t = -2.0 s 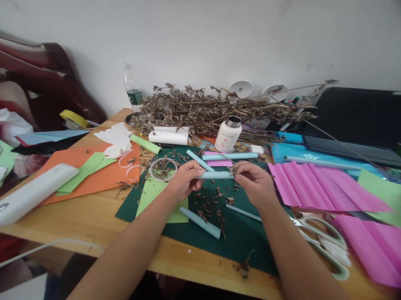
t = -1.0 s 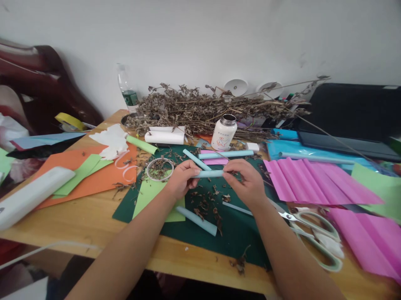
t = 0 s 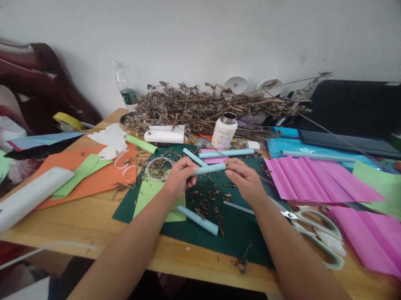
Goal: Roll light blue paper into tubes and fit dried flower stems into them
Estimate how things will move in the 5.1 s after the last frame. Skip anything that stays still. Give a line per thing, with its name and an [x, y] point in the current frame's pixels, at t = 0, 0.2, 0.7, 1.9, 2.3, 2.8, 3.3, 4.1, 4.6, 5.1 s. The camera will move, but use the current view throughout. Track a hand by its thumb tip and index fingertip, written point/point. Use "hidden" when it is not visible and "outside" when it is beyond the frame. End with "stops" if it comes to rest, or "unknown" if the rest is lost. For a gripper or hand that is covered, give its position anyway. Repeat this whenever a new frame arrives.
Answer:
light blue paper tube: [210, 168] [212, 171] [209, 169] [209, 170] [209, 169] [210, 170] [212, 171] [209, 167] [204, 164] [195, 159]
small dried flower sprig: hidden [230, 171] [229, 168] [228, 168] [228, 168] [228, 168] [228, 167] [228, 165] [228, 163] [224, 155]
left hand: [198, 168]/[192, 170] [200, 170]/[195, 171] [198, 167]/[193, 169] [198, 169]/[195, 170] [197, 168]/[193, 169] [198, 169]/[194, 170] [199, 170]/[194, 172] [197, 167]/[192, 168] [195, 165]/[190, 166] [188, 159]/[182, 164]
right hand: [225, 171]/[221, 172] [230, 168]/[230, 166] [231, 168]/[232, 165] [227, 170]/[229, 167] [229, 171]/[224, 171] [229, 170]/[228, 167] [228, 170]/[227, 173] [232, 166]/[232, 163] [234, 165]/[233, 162] [247, 161]/[247, 158]

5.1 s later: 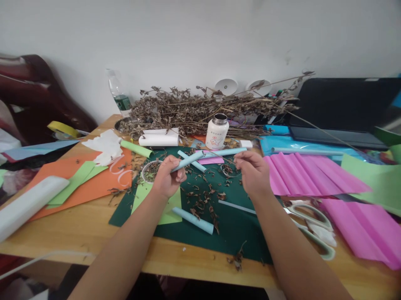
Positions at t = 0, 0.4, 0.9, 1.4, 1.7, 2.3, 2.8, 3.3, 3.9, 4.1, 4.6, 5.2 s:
light blue paper tube: [188, 161] [194, 165] [189, 160] [189, 160] [189, 159] [189, 159] [190, 159] [191, 159] [206, 172] [213, 174] stops
small dried flower sprig: [216, 155] [216, 163] hidden hidden hidden hidden hidden hidden hidden hidden hidden hidden
small dried flower sprig: hidden hidden hidden hidden hidden hidden hidden [206, 198] [227, 173] [233, 167] [231, 167] hidden
left hand: [181, 161]/[175, 166] [186, 166]/[181, 168] [182, 163]/[177, 165] [182, 162]/[177, 164] [181, 162]/[176, 164] [181, 162]/[176, 165] [182, 161]/[176, 165] [182, 161]/[178, 165] [197, 172]/[192, 174] [202, 173]/[197, 176] stops
right hand: [238, 160]/[238, 157] [222, 168]/[218, 165] [234, 160]/[234, 163] [231, 161]/[231, 165] [244, 153]/[248, 166] [212, 197]/[223, 192] [215, 189]/[215, 192] [208, 196]/[206, 198] [233, 166]/[236, 165] [234, 165]/[238, 165] [233, 170]/[235, 167] [229, 175]/[232, 171]

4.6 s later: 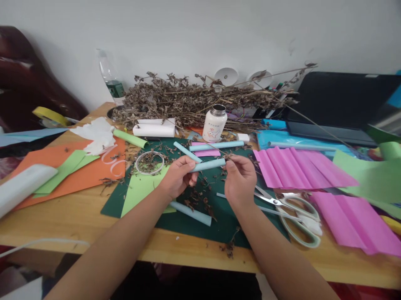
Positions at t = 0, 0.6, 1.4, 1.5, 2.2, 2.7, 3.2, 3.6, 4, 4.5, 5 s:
light blue paper tube: [209, 165] [208, 167] [202, 167] [204, 167] [197, 172] [200, 172] [194, 164] [194, 167] [196, 169] [198, 172] [178, 149]
left hand: [197, 163]/[193, 167] [196, 166]/[191, 167] [192, 162]/[186, 165] [192, 162]/[186, 165] [188, 163]/[181, 165] [191, 165]/[186, 167] [184, 160]/[179, 163] [184, 160]/[177, 164] [185, 163]/[181, 165] [187, 164]/[182, 166] [168, 150]/[164, 154]
right hand: [229, 161]/[231, 158] [225, 167]/[228, 163] [220, 177]/[211, 170] [219, 177]/[211, 173] [214, 187]/[215, 191] [218, 181]/[218, 192] [236, 177]/[223, 175] [222, 181]/[208, 172] [217, 183]/[208, 178] [217, 186]/[218, 194] [209, 189]/[200, 187]

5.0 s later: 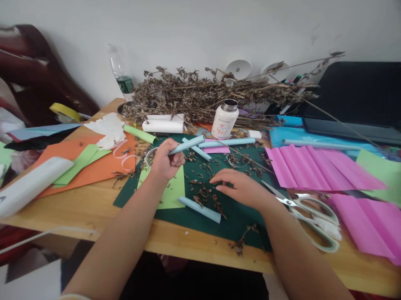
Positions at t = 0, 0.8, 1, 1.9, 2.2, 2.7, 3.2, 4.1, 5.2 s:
light blue paper tube: [187, 145] [191, 148] [192, 147] [209, 157] [205, 156] [198, 151] [204, 155] [197, 150] [227, 185]
small dried flower sprig: hidden [216, 197] [217, 197] [219, 173] [214, 174] [214, 172] [214, 176] [228, 166] [251, 169]
left hand: [178, 145]/[174, 149] [182, 148]/[176, 151] [183, 147]/[177, 151] [218, 170]/[213, 170] [216, 168]/[209, 173] [210, 161]/[205, 168] [215, 167]/[208, 172] [208, 162]/[203, 166] [219, 200]/[214, 201]
right hand: [218, 186]/[209, 184] [218, 205]/[219, 205] [218, 197]/[219, 202] [217, 175]/[218, 176] [218, 174]/[218, 177] [219, 173]/[216, 171] [216, 176]/[217, 182] [229, 162]/[230, 168] [259, 167]/[256, 168]

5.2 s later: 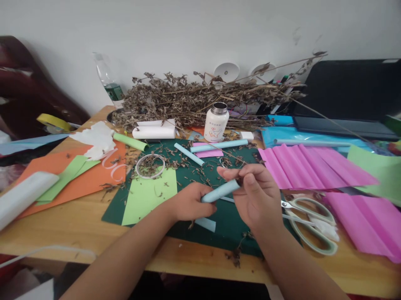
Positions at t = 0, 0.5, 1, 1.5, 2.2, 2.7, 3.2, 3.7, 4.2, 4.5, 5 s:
light blue paper tube: [220, 192] [217, 190] [216, 188] [216, 188] [219, 183] [205, 167] [208, 172] [165, 146] [205, 171] [211, 181] [212, 181]
small dried flower stem: hidden hidden hidden hidden hidden hidden hidden [218, 172] [225, 165] [231, 171] [233, 173]
left hand: [213, 208]/[208, 210] [211, 207]/[206, 209] [210, 204]/[202, 206] [206, 202]/[202, 205] [218, 200]/[210, 201] [212, 180]/[208, 184] [209, 182]/[203, 189] [181, 154]/[179, 160] [202, 179]/[201, 176] [210, 190]/[202, 192] [213, 191]/[204, 194]
right hand: [249, 175]/[246, 175] [236, 178]/[239, 176] [243, 183]/[231, 185] [236, 190]/[228, 185] [224, 189]/[229, 178] [212, 191]/[213, 182] [209, 186]/[211, 190] [218, 176]/[216, 180] [232, 164]/[225, 162] [232, 166]/[227, 165] [230, 173]/[223, 167]

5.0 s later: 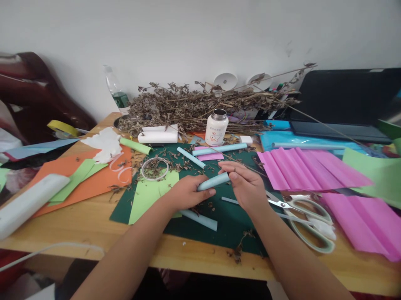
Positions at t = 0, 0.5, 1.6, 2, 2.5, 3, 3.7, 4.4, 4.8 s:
light blue paper tube: [214, 182] [217, 183] [214, 181] [216, 182] [213, 179] [210, 179] [193, 160] [196, 162] [210, 177]
dried leaf piece: hidden hidden hidden hidden hidden hidden [209, 203] [209, 197] [225, 169]
left hand: [214, 191]/[207, 194] [215, 194]/[208, 196] [214, 192]/[208, 194] [214, 191]/[208, 193] [211, 187]/[207, 190] [211, 188]/[209, 183] [188, 162]/[191, 160] [193, 165]/[195, 163] [206, 177]/[207, 177]
right hand: [230, 174]/[223, 168] [238, 170]/[234, 164] [232, 173]/[231, 170] [233, 176]/[230, 176] [241, 175]/[229, 172] [227, 187]/[217, 178] [211, 211]/[206, 203] [213, 197]/[213, 201] [228, 172]/[229, 170]

